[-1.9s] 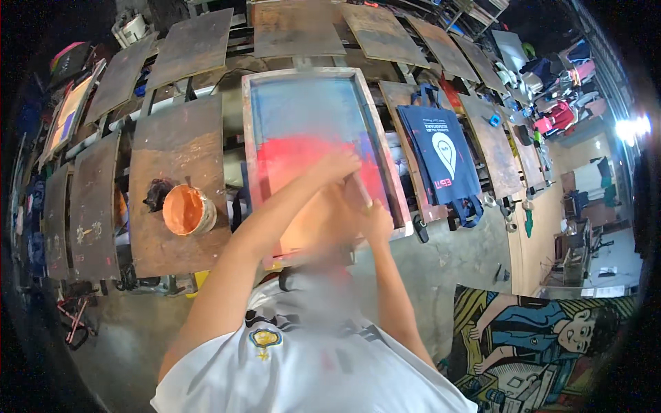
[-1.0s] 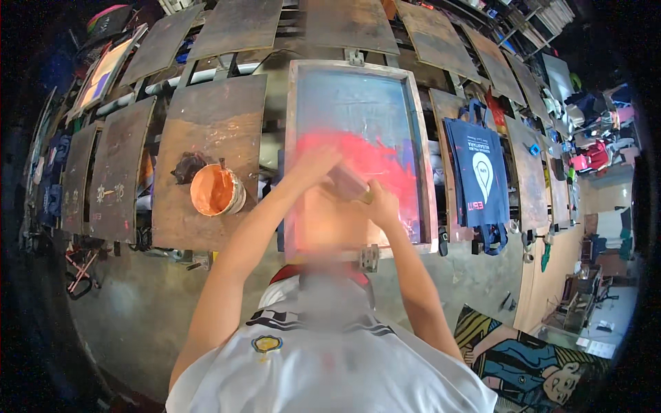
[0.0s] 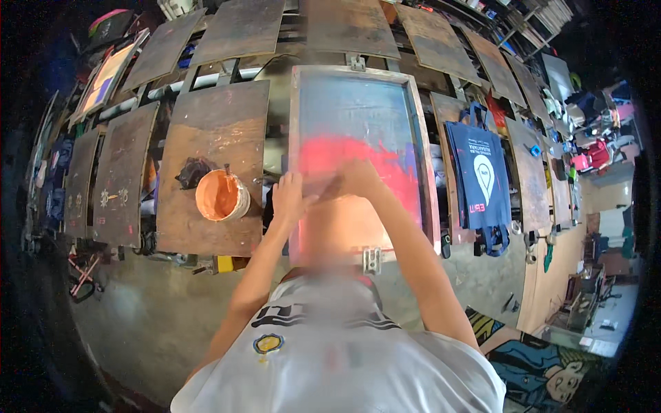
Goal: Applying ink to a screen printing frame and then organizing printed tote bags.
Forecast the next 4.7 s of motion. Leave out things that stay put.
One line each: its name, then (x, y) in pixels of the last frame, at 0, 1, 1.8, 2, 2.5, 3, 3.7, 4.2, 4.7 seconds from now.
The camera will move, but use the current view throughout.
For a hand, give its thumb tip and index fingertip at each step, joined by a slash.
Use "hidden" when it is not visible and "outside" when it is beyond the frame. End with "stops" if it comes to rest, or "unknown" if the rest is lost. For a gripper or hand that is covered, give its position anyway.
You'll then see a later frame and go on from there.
wooden squeegee: (321, 187) (399, 207) (386, 206) (375, 209) (375, 206) (362, 200) (343, 195) (363, 189) (311, 198)
left hand: (314, 196)/(301, 178) (383, 197)/(397, 183) (373, 190)/(386, 182) (366, 190)/(379, 183) (356, 189)/(370, 179) (349, 187)/(362, 177) (330, 197)/(331, 174) (347, 188)/(355, 170) (311, 208)/(296, 195)
right hand: (342, 184)/(343, 170) (396, 227)/(410, 225) (385, 230)/(398, 224) (369, 228)/(386, 223) (379, 224)/(390, 220) (364, 222)/(378, 218) (358, 209)/(367, 193) (375, 207)/(385, 196) (335, 200)/(332, 184)

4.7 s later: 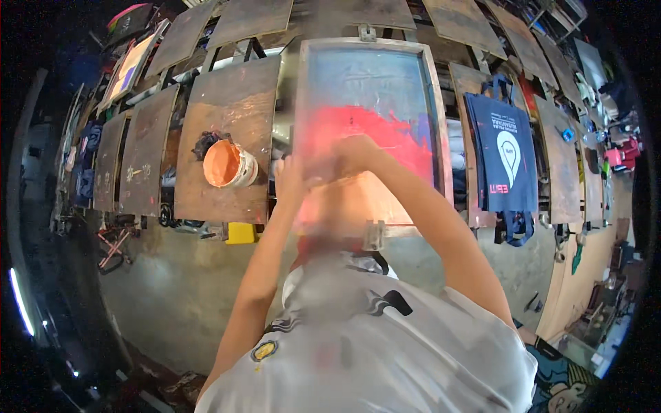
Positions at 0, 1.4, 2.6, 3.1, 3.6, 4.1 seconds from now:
wooden squeegee: (319, 167) (335, 164) (335, 163) (375, 159) (368, 168) (389, 176)
left hand: (318, 177)/(303, 163) (328, 171)/(318, 152) (325, 169)/(320, 149) (358, 162)/(361, 140) (352, 163)/(367, 146) (373, 167)/(389, 154)
right hand: (343, 170)/(341, 154) (358, 178)/(356, 155) (354, 175)/(359, 159) (384, 180)/(397, 163) (365, 190)/(385, 180) (381, 198)/(403, 194)

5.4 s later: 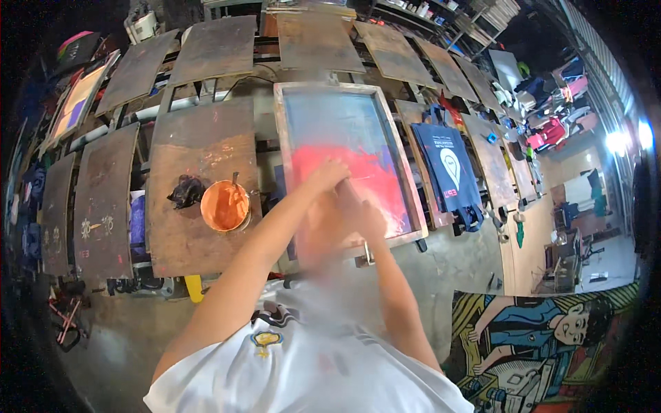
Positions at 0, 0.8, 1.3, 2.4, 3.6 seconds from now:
wooden squeegee: (348, 196) (339, 244) (337, 233) (330, 228) (321, 213)
left hand: (332, 197)/(344, 177) (326, 255)/(319, 243) (328, 238)/(315, 231) (328, 234)/(316, 225) (312, 222)/(302, 211)
right hand: (346, 215)/(363, 209) (352, 234)/(355, 230) (353, 225)/(353, 216) (349, 211)/(348, 208) (344, 207)/(342, 203)

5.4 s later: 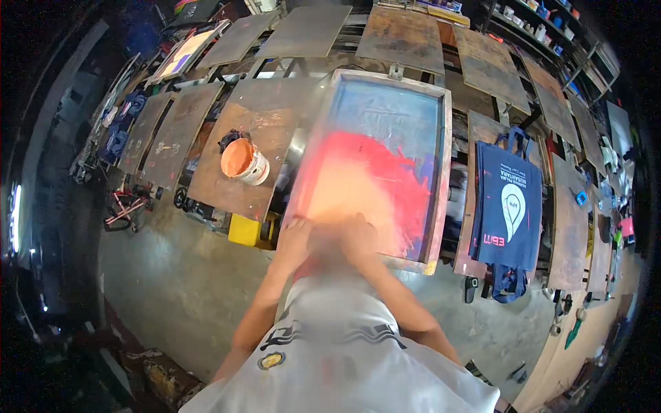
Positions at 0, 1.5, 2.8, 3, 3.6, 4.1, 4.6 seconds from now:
wooden squeegee: (326, 235) (335, 217) (334, 224) (325, 222) (329, 218) (331, 219) (326, 222)
left hand: (313, 241)/(312, 223) (323, 223)/(318, 211) (315, 223)/(314, 212) (313, 229)/(316, 219) (308, 223)/(315, 210) (308, 226)/(314, 213) (303, 225)/(311, 212)
right hand: (347, 236)/(347, 231) outside (378, 195)/(359, 201) (338, 227)/(344, 214) (346, 225)/(348, 220) (346, 224)/(350, 217) (342, 225)/(344, 216)

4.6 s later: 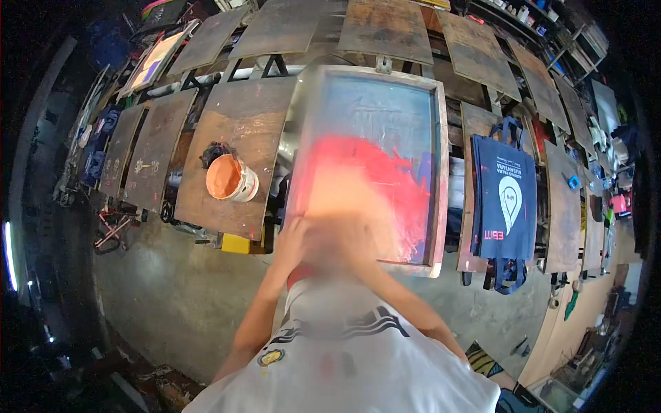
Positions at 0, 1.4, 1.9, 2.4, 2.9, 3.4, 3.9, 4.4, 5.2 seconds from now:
wooden squeegee: (325, 234) (318, 240) (361, 209) (379, 167) (332, 168) (324, 197) (370, 182) (321, 197) (324, 218)
left hand: (301, 240)/(308, 226) (300, 244)/(304, 229) (349, 198)/(362, 183) (365, 163)/(380, 150) (322, 173)/(319, 153) (315, 207)/(307, 188) (352, 178)/(369, 164) (321, 206)/(311, 184) (318, 222)/(312, 201)
right hand: (342, 236)/(343, 227) (346, 243)/(346, 238) (370, 226)/(379, 213) (381, 186)/(391, 181) (348, 172)/(353, 161) (346, 203)/(344, 189) (377, 203)/(388, 192) (345, 203)/(347, 183) (349, 221)/(348, 214)

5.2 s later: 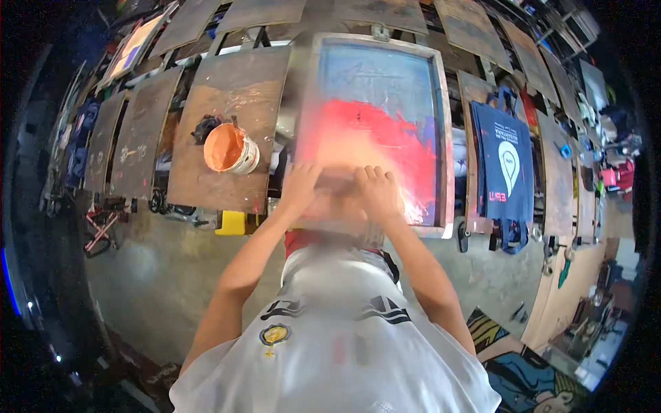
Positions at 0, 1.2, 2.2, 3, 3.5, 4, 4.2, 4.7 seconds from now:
wooden squeegee: (337, 183) (339, 207) (398, 177) (352, 152) (412, 179) (375, 164) (402, 174) (381, 169)
left hand: (329, 188)/(323, 166) (323, 206)/(327, 186) (380, 162)/(394, 154) (336, 141)/(346, 128) (396, 164)/(408, 158) (364, 147)/(377, 143) (383, 162)/(400, 154) (368, 154)/(386, 150)
right hand: (363, 185)/(362, 177) (358, 217)/(365, 202) (402, 200)/(415, 193) (368, 174)/(378, 164) (408, 203)/(424, 198) (364, 186)/(386, 183) (391, 198)/(414, 194) (364, 192)/(385, 193)

